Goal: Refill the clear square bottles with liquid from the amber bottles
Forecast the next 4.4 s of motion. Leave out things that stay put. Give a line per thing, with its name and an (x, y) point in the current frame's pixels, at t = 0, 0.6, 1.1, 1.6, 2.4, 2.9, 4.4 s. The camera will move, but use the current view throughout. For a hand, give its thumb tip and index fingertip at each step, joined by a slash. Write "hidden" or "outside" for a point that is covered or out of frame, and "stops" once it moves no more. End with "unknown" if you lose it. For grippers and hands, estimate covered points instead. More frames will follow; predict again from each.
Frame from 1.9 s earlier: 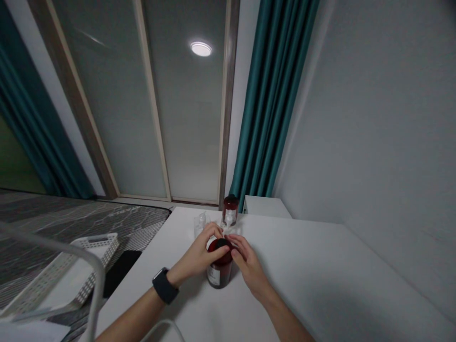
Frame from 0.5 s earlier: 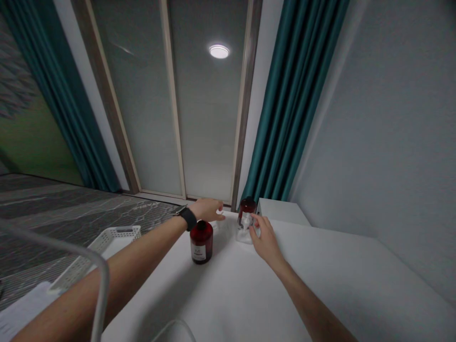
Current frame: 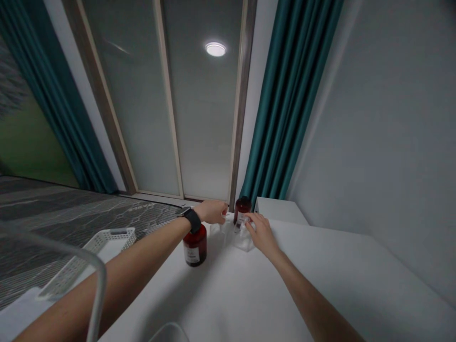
amber bottle with white label: (195, 246) (195, 246) (195, 246) (195, 246) (191, 210) stops
amber bottle with white label: (242, 211) (242, 211) (242, 211) (242, 211) (242, 211) (240, 214) (210, 215)
clear square bottle: (219, 231) (267, 245) stops
clear square bottle: (244, 238) (289, 247) stops
left hand: (222, 221)/(224, 217) (269, 233)/(267, 229) (238, 213)/(238, 209) (183, 235)/(190, 227) (192, 228)/(189, 208) (192, 225)/(187, 211) (191, 226)/(187, 219)
right hand: (247, 222)/(242, 218) (291, 231)/(284, 225) (288, 238)/(282, 221) (213, 252)/(208, 236) (201, 219)/(199, 205) (231, 199)/(226, 193) (215, 231)/(217, 209)

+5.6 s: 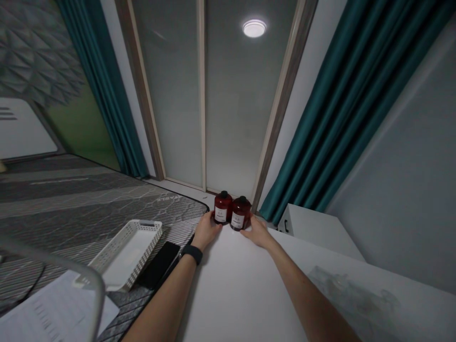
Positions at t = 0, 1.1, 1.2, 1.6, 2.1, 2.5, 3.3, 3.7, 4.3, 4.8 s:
clear square bottle: (331, 291) (331, 291) (331, 291) (331, 291) (331, 291) (331, 291) (331, 291) (332, 293) (320, 307) (311, 330)
left hand: (219, 225)/(218, 213) (220, 226)/(218, 213) (220, 226)/(218, 213) (220, 225)/(218, 213) (217, 222)/(212, 210) (225, 222)/(227, 221) (294, 299)/(305, 298) (300, 310)/(310, 311) (296, 308)/(306, 288) outside/(315, 308)
right hand: (241, 231)/(243, 211) (242, 230)/(242, 214) (241, 231)/(242, 214) (241, 230)/(242, 212) (245, 232)/(249, 211) (254, 237)/(253, 219) (354, 309)/(333, 287) (349, 306)/(334, 272) (337, 303)/(326, 294) (333, 329)/(325, 329)

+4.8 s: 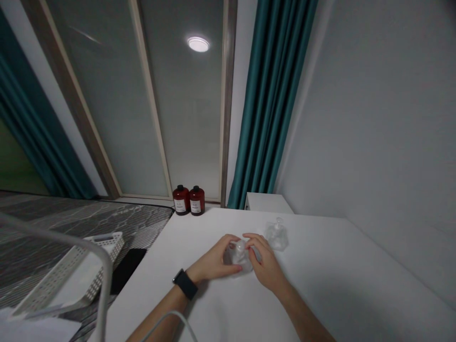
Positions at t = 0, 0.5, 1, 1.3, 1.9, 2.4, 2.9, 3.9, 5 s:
clear square bottle: (240, 256) (240, 256) (242, 251) (242, 251) (241, 246) (237, 242) (233, 244) (179, 223) (174, 219)
clear square bottle: (276, 236) (276, 236) (276, 236) (276, 236) (275, 235) (261, 242) (254, 243) (197, 223) (189, 218)
left hand: (242, 271)/(242, 242) (237, 267)/(237, 243) (241, 262)/(240, 240) (240, 262)/(240, 240) (234, 252)/(233, 232) (231, 247)/(233, 229) (230, 249)/(231, 231) (186, 230)/(179, 213) (178, 228)/(168, 211)
right hand: (250, 249)/(245, 250) (245, 247)/(239, 238) (242, 248)/(240, 236) (241, 248)/(238, 235) (288, 227)/(288, 222) (259, 246)/(261, 234) (251, 249)/(254, 238) (193, 231)/(197, 218) (186, 223)/(190, 211)

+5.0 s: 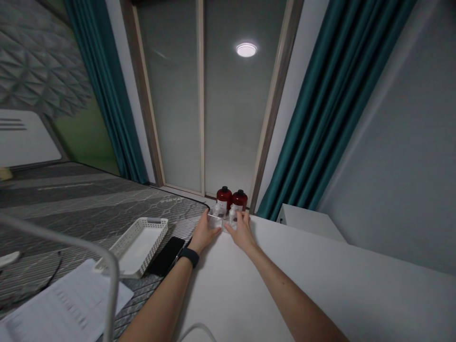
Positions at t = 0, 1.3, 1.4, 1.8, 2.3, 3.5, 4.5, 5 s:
left hand: (219, 228)/(210, 209) (219, 228)/(210, 210) (219, 227)/(209, 210) (212, 220)/(205, 208) (233, 230)/(236, 229) (271, 271)/(276, 277) (272, 274)/(277, 279) (274, 277)/(279, 280)
right hand: (227, 225)/(232, 213) (226, 227)/(233, 212) (226, 227)/(234, 211) (232, 228)/(241, 210) (253, 237)/(258, 217) (296, 288)/(287, 285) (292, 293)/(284, 287) (292, 293)/(284, 288)

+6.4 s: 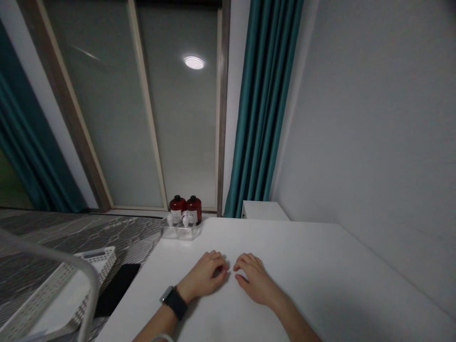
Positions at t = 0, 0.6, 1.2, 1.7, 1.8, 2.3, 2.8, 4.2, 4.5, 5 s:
amber bottle with white label: (194, 210) (194, 210) (194, 210) (194, 210) (194, 210) (194, 210) (194, 210) (206, 222) (219, 232) (244, 248)
clear square bottle: (186, 228) (186, 228) (186, 228) (184, 230) (184, 230) (186, 240) (187, 242) (188, 246) (199, 248) (219, 251)
left hand: (225, 272)/(228, 274) (216, 259)/(218, 259) (178, 240)/(182, 238) (173, 241)/(175, 233) (173, 240)/(174, 232) (185, 245)/(183, 228) (186, 253)/(181, 242) (188, 256)/(181, 247) (196, 258)/(190, 246) (214, 259)/(214, 243)
right hand: (239, 276)/(233, 273) (240, 271)/(233, 270) (213, 257)/(207, 256) (190, 232)/(190, 222) (189, 234)/(189, 222) (195, 246)/(193, 234) (205, 235)/(197, 231) (201, 220)/(206, 208) (216, 230)/(219, 217) (243, 247)/(244, 228)

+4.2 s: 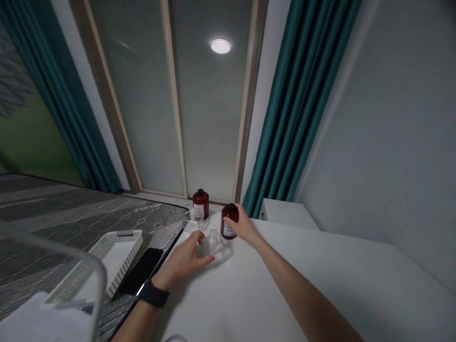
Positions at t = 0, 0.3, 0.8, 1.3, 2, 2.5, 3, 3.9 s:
amber bottle with white label: (229, 221) (245, 235) (277, 262) (287, 268) (296, 257) (300, 259) stops
clear square bottle: (212, 247) (223, 251) (246, 258) (257, 269) (261, 272) (261, 272) (260, 272) (263, 287)
left hand: (211, 257)/(204, 245) (219, 261)/(213, 245) (239, 265)/(238, 245) (250, 275)/(251, 249) (251, 278)/(252, 254) (252, 279)/(252, 254) (254, 279)/(253, 253) (264, 280)/(267, 273)
right hand: (225, 218)/(230, 206) (242, 233)/(245, 218) (275, 259)/(276, 236) (285, 263)/(290, 241) (293, 253)/(303, 232) (305, 260)/(315, 239) (266, 294)/(266, 252) (261, 307)/(261, 262)

